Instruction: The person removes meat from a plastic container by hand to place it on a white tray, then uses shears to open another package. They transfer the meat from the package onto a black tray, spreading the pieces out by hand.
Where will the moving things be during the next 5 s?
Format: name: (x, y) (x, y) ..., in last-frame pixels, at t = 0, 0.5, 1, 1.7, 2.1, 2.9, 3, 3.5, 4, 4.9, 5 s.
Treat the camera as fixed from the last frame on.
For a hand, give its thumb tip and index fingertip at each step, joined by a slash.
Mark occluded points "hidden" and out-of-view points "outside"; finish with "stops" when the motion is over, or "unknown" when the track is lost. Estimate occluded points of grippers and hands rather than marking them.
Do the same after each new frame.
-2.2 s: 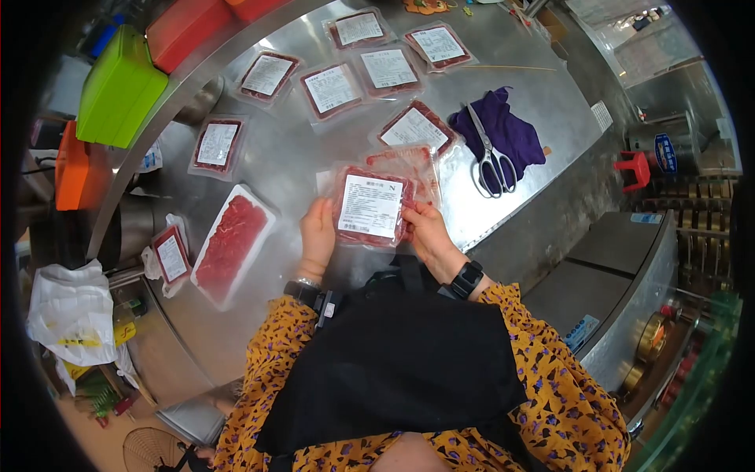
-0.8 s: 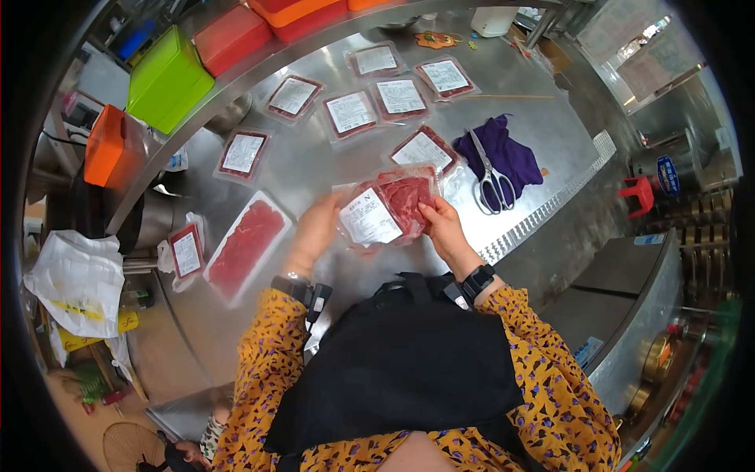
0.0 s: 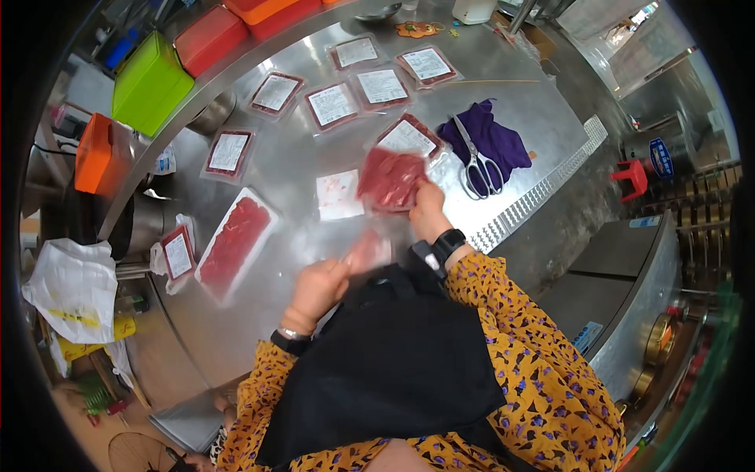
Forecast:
clear plastic wrapper with white label: (366, 250) (319, 235) (322, 181) (400, 137) stops
clear plastic tray of sliced meat: (390, 181) (408, 173) (413, 180) (467, 176) (365, 196) (348, 204) stops
black rectangular tray: hidden hidden hidden hidden hidden outside outside outside outside (289, 289) (282, 294)
left hand: (342, 278)/(345, 271) (293, 260)/(296, 256) (300, 201)/(309, 194) (356, 166)/(348, 153) (324, 214)/(335, 206) (304, 267)/(303, 256) (299, 282)/(300, 271) (305, 310)/(304, 301) (306, 316)/(305, 308) (263, 334)/(247, 327) (274, 336)/(260, 329)
right hand: (418, 179)/(416, 176) (432, 169)/(429, 163) (439, 177)/(434, 169) (493, 174)/(489, 163) (393, 183)/(387, 178) (382, 180)/(370, 167) (435, 84)/(426, 73) outside outside (322, 294)/(317, 292) (314, 300)/(309, 297)

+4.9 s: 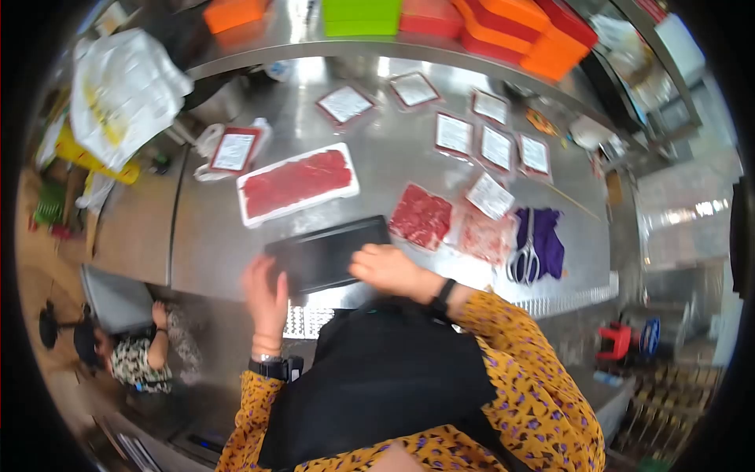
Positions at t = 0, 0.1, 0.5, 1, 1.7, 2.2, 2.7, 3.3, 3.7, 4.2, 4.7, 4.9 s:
slice of raw red meat: hidden hidden hidden hidden (443, 197) (353, 243) (321, 259) (277, 257) (276, 254) (284, 255) stops
left hand: (284, 275)/(273, 259) (289, 284)/(280, 269) (281, 286)/(281, 273) (281, 283)/(281, 275) (325, 251)/(329, 244) (340, 247)/(342, 242) (303, 259)/(301, 255) (255, 259)/(257, 252) (253, 258)/(253, 252) (297, 269)/(298, 259) (364, 274)/(375, 269) (369, 281)/(381, 271)
right hand: (366, 276)/(364, 272) (349, 277)/(348, 272) (425, 226)/(433, 216) (426, 211)/(428, 201) (449, 194)/(451, 194) (359, 240)/(351, 222) (328, 253)/(325, 244) (285, 254)/(282, 251) (285, 252)/(284, 245) (346, 229)/(347, 220) (442, 219)/(434, 202) (439, 215)/(433, 206)

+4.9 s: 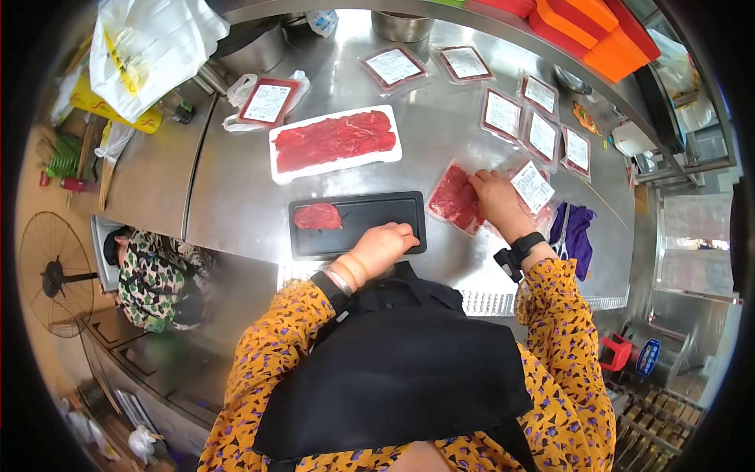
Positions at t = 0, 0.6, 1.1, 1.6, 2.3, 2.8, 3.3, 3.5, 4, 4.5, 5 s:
slice of raw red meat: hidden (469, 193) (506, 185) (406, 218) (374, 232) (368, 232) (365, 222) (370, 225) (376, 230) (355, 241) (295, 228)
left hand: (401, 253)/(415, 244) (399, 255)/(414, 244) (407, 253)/(418, 239) (395, 212)/(400, 208) (371, 229)/(380, 224) (363, 224)/(371, 226) (370, 230)/(370, 222) (365, 231)/(365, 227) (359, 240)/(358, 237) (349, 229)/(353, 215) (292, 221)/(292, 216)
right hand: (480, 194)/(475, 184) (482, 192)/(479, 186) (510, 177)/(505, 170) (418, 210)/(413, 199) (381, 223)/(381, 217) (371, 228)/(370, 222) (370, 225)/(371, 233) (372, 229)/(372, 232) (390, 213)/(381, 215) (353, 221)/(351, 231) (323, 213)/(320, 207)

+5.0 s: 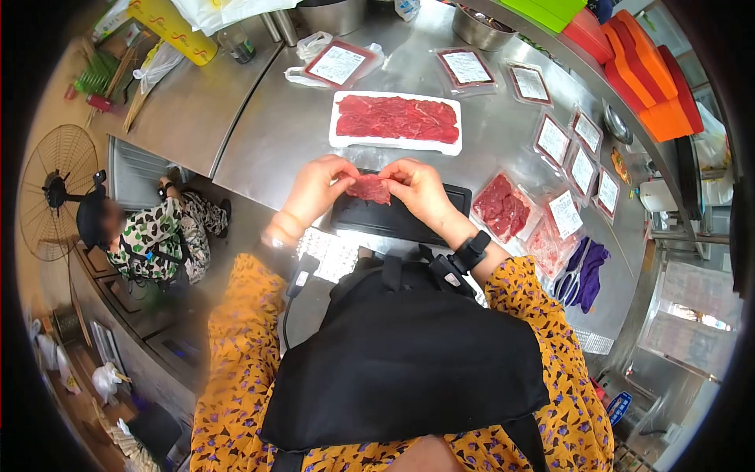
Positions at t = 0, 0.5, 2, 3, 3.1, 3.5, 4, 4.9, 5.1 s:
slice of raw red meat: (369, 189) (359, 202) (354, 205) (362, 203) stops
slice of raw red meat: hidden hidden hidden hidden hidden hidden (533, 206) (515, 212) (526, 212)
left hand: (352, 183)/(354, 179) (341, 220)/(343, 216) (343, 197)/(339, 188) (360, 196)/(364, 190) (370, 193)/(374, 188) (415, 210)/(419, 204) (438, 217)/(442, 212) (511, 198)/(519, 193) (519, 202)/(522, 198)
right hand: (385, 184)/(383, 178) (378, 214)/(374, 211) (374, 208)/(370, 203) (532, 211)/(535, 208) (523, 218)/(528, 214) (517, 208)/(519, 203) (534, 210)/(537, 206) (530, 211)/(528, 207) (531, 201)/(528, 200)

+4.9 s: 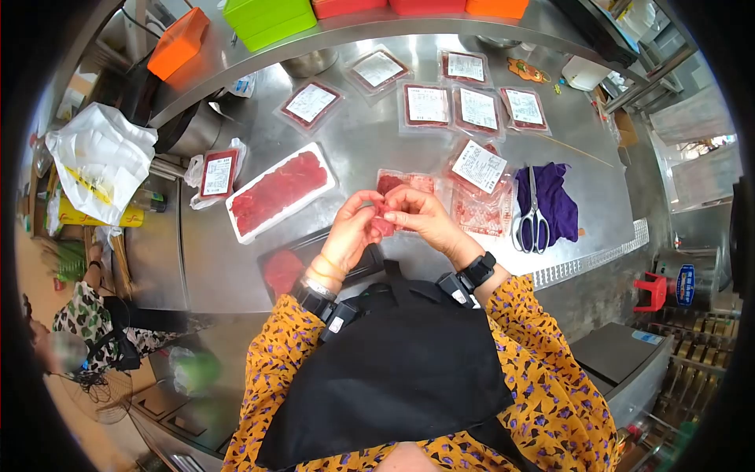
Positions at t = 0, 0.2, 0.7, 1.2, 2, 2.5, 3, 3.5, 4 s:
slice of raw red meat: (382, 221) (399, 210) (396, 205) (388, 204) (385, 218) (382, 216) (365, 225) (342, 236) (321, 249)
left hand: (374, 208)/(380, 199) (380, 209)/(384, 201) (382, 206)/(380, 200) (368, 206)/(370, 200) (373, 212)/(375, 207) (371, 221)/(365, 209) (351, 224)/(360, 219) (313, 229)/(322, 220) (315, 250)/(311, 237)
right hand: (390, 212)/(389, 208) (396, 197)/(397, 196) (390, 191)/(395, 194) (390, 194)/(389, 194) (387, 212)/(381, 205) (384, 212)/(378, 210) (376, 225)/(375, 218) (381, 229)/(377, 220) (335, 248)/(330, 229)

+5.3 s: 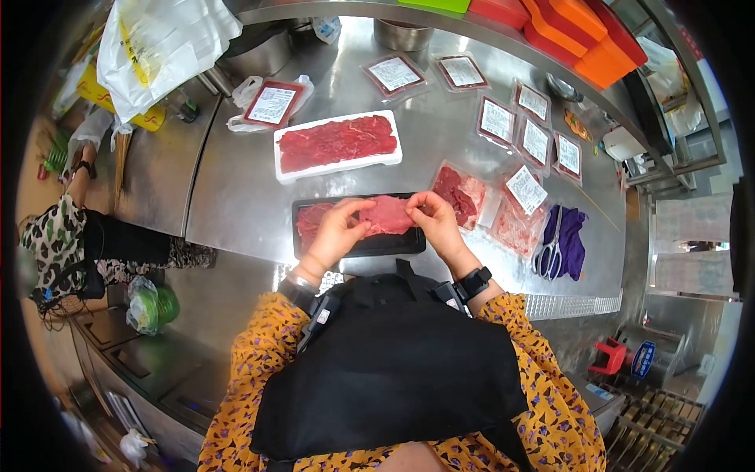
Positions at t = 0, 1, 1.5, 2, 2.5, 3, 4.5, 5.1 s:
slice of raw red meat: (386, 215) (352, 218) (353, 217) (367, 215) (371, 217) hidden hidden hidden
slice of raw red meat: hidden hidden hidden hidden hidden (476, 182) (372, 218) (365, 221)
left hand: (368, 224)/(373, 207) (333, 226)/(334, 213) (332, 218)/(337, 210) (343, 214)/(348, 204) (359, 211)/(362, 204) (405, 208)/(407, 195) (359, 221)/(361, 198) (361, 225)/(362, 215)
right hand: (408, 209)/(408, 204) (373, 210)/(372, 206) (376, 210)/(375, 205) (391, 212)/(391, 209) (464, 202)/(465, 195) (478, 186)/(471, 184) (388, 205)/(392, 200) (379, 223)/(378, 214)

